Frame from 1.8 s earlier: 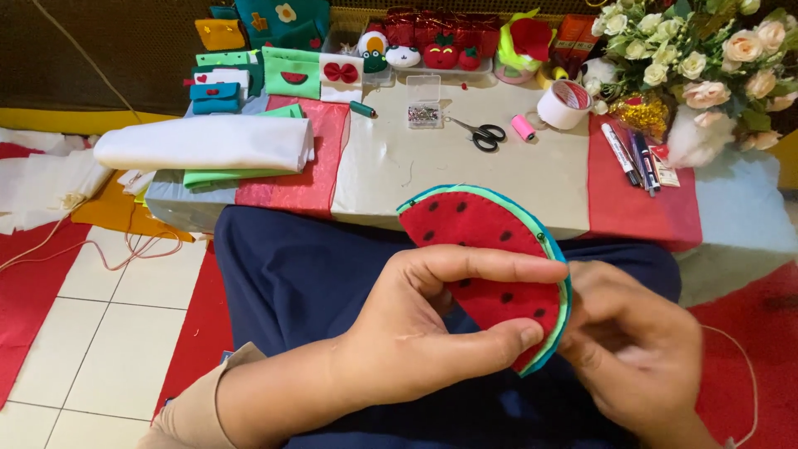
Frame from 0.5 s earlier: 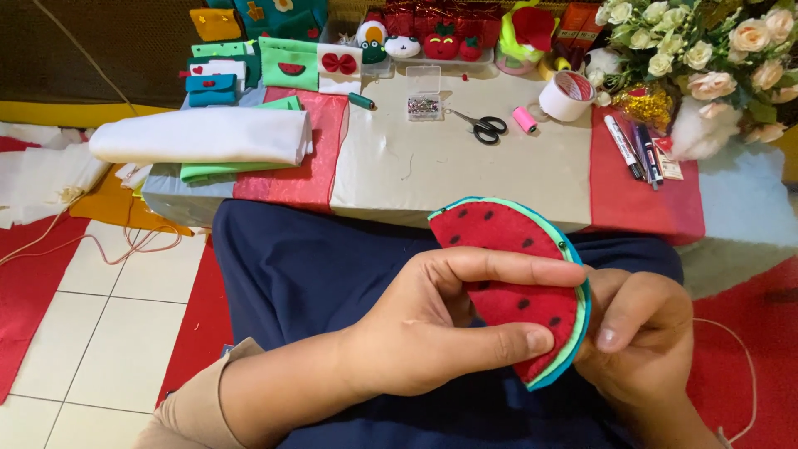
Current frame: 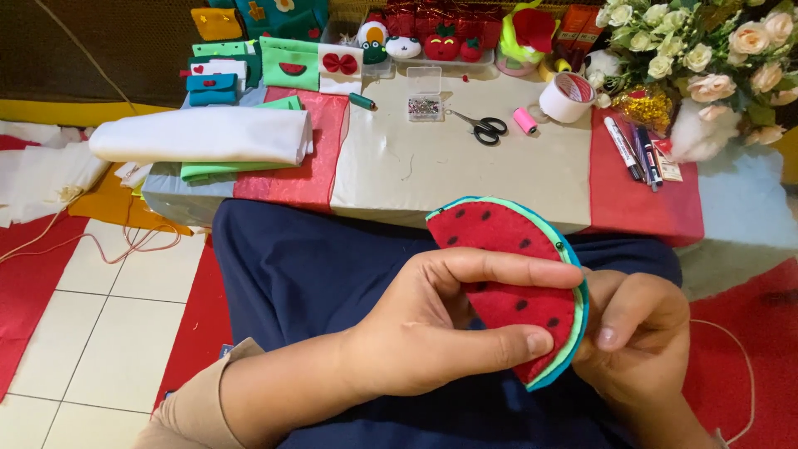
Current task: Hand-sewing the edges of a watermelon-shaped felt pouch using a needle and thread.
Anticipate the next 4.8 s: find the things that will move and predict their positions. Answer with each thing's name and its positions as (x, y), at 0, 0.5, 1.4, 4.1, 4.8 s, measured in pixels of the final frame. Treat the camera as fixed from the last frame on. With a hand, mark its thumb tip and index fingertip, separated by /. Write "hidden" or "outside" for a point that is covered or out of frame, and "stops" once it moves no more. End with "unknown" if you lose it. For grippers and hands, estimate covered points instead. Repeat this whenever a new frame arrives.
watermelon-shaped felt pouch: (517, 277) (514, 274) (510, 270) (426, 210) (465, 241)
left hand: (534, 352)/(567, 284) (537, 354)/(567, 284) (540, 344)/(570, 281) (477, 281)/(477, 195) (504, 324)/(516, 233)
right hand: (560, 348)/(611, 345) (561, 348)/(610, 343) (563, 336)/(569, 321) (790, 356)/(768, 370) (563, 388)/(653, 384)

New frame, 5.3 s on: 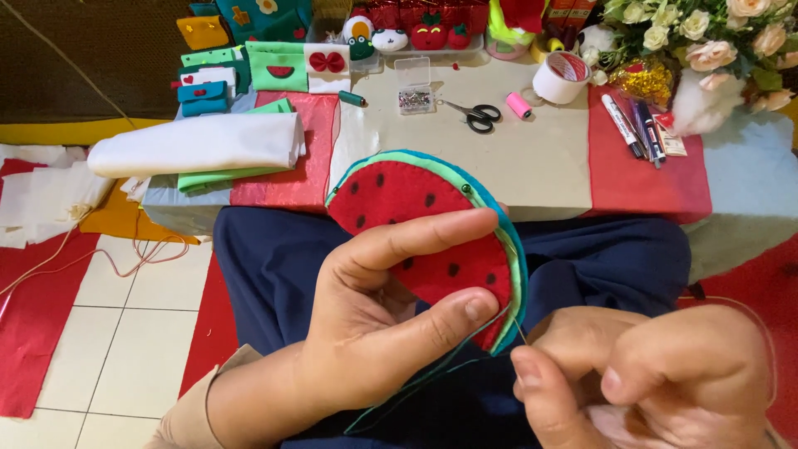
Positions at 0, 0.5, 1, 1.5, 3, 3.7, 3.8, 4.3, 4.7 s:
watermelon-shaped felt pouch: (438, 239) (428, 234) (397, 259) (400, 296) (432, 246) (456, 250) (454, 248) (433, 217) (424, 207)
sewing needle with green thread: (520, 332) (519, 328) (518, 318) hidden hidden hidden hidden (785, 187) hidden
left hand: (480, 317)/(489, 226) (481, 318)/(485, 235) (491, 309)/(507, 286) (499, 329)/(531, 312) (488, 318)/(498, 243) (497, 326)/(512, 241) (492, 325)/(508, 240) (472, 277)/(479, 191) (457, 264)/(463, 175)
right hand: (534, 381)/(619, 378) (536, 381)/(619, 368) (531, 367)/(619, 348) (532, 371)/(619, 344) (535, 281)/(466, 231) (582, 257)/(575, 255) (636, 245)/(626, 234) outside outside

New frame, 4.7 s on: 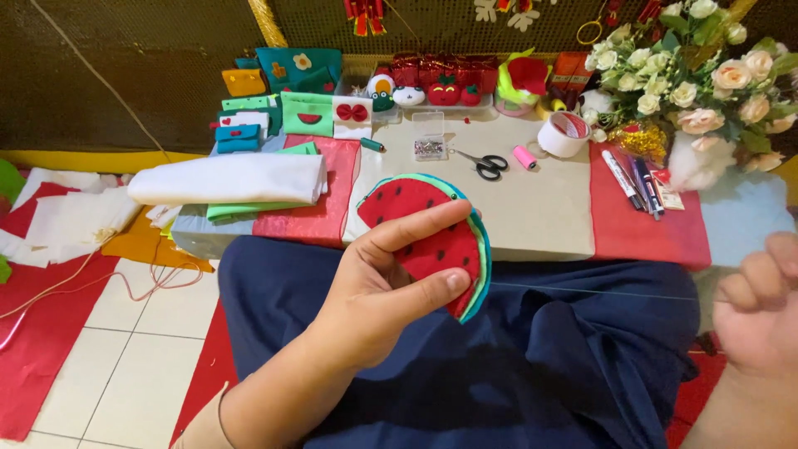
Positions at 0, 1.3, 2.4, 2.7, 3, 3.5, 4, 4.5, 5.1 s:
watermelon-shaped felt pouch: (431, 237) (460, 272) (464, 281) (467, 283) (472, 285) (465, 281) (463, 280) (464, 280) (469, 286)
left hand: (459, 287)/(465, 211) (493, 336)/(511, 264) (498, 348)/(519, 282) (498, 350)/(521, 284) (501, 345)/(524, 281) (507, 381)/(519, 319) (494, 347)/(514, 314) (492, 347)/(512, 308) (497, 355)/(513, 315)
right hand: outside (543, 346)/(543, 331) (534, 350)/(539, 336) (533, 348)/(540, 343) (551, 349)/(551, 342) (537, 351)/(548, 346) (553, 334)/(568, 327) (560, 335)/(556, 336) (536, 351)/(550, 342)

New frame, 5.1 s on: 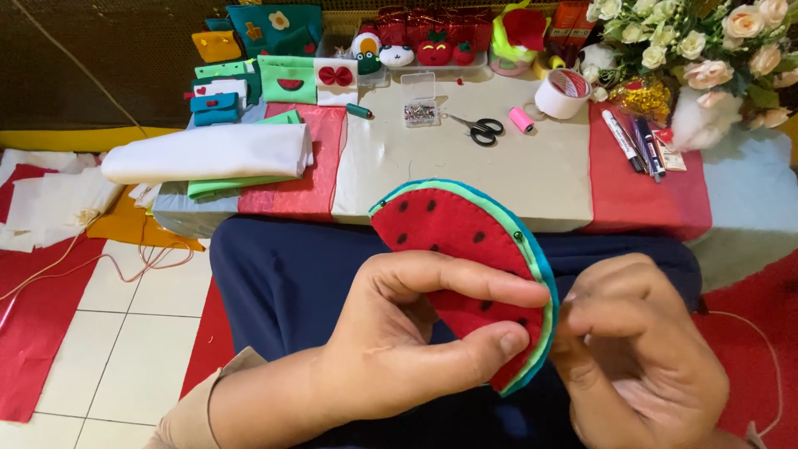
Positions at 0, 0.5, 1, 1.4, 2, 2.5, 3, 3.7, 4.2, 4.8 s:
watermelon-shaped felt pouch: (475, 271) (480, 275) (494, 286) (499, 287) (500, 288) (494, 283) (490, 280) (473, 269) stops
left hand: (508, 349)/(527, 304) (512, 352)/(536, 311) (513, 356)/(540, 308) (516, 354)/(546, 308) (519, 354)/(549, 308) (513, 349)/(538, 300) (513, 347)/(535, 301) (507, 343)/(526, 303) (508, 343)/(531, 303) (512, 346)/(538, 309)
right hand: (547, 337)/(564, 328) (536, 341)/(556, 339) (534, 347)/(537, 339) (536, 348)/(516, 300) (531, 349)/(532, 329) (530, 339)/(546, 328) (546, 327)/(566, 323) (545, 326)/(562, 318) (545, 333)/(558, 320) (570, 311)/(586, 325)

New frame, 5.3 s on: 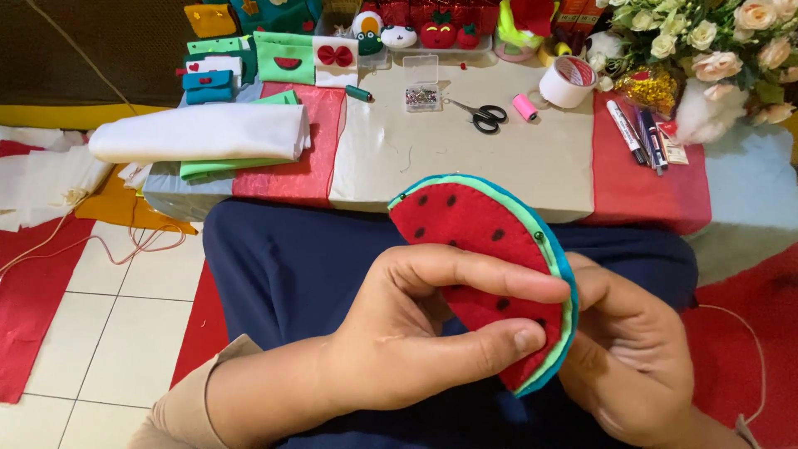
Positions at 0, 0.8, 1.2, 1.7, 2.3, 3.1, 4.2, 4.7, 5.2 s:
watermelon-shaped felt pouch: (496, 268) (501, 274) (503, 276) (505, 278) (497, 269) (458, 249) (352, 197) (329, 177) (400, 190)
left hand: (525, 348)/(549, 301) (521, 342)/(549, 290) (523, 341)/(547, 291) (520, 340)/(547, 286) (526, 344)/(551, 301) (506, 316)/(533, 278) (439, 219)/(446, 183) (411, 192)/(416, 159) (459, 248)/(462, 186)
right hand: (549, 335)/(540, 316) (553, 328)/(562, 327) (550, 334)/(554, 325) (540, 329)/(547, 321) (554, 332)/(552, 328) (572, 324)/(595, 276) unknown

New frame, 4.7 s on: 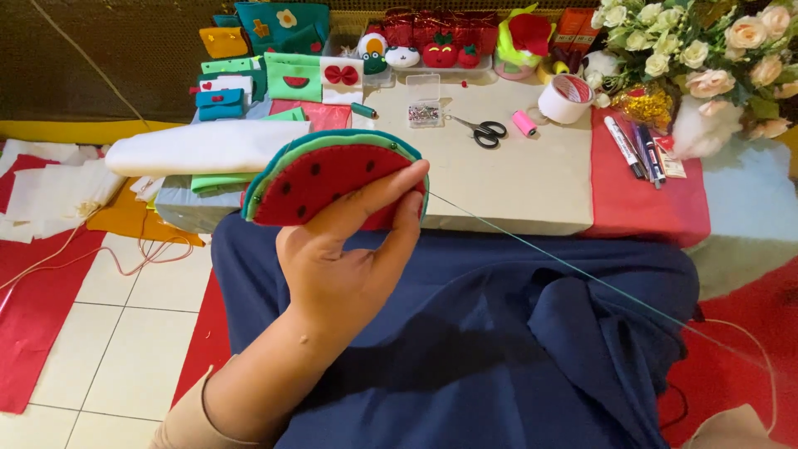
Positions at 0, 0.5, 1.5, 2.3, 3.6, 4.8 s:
watermelon-shaped felt pouch: (339, 183) (403, 195) (447, 235) (419, 286) (439, 245) (442, 253)
sewing needle with green thread: hidden (659, 369) (528, 310) hidden (530, 325) (515, 327)
left hand: (414, 198)/(418, 167) (457, 249)/(459, 192) (490, 300)/(503, 247) (507, 317)/(534, 300) (505, 299)/(512, 265) (507, 304)/(515, 275)

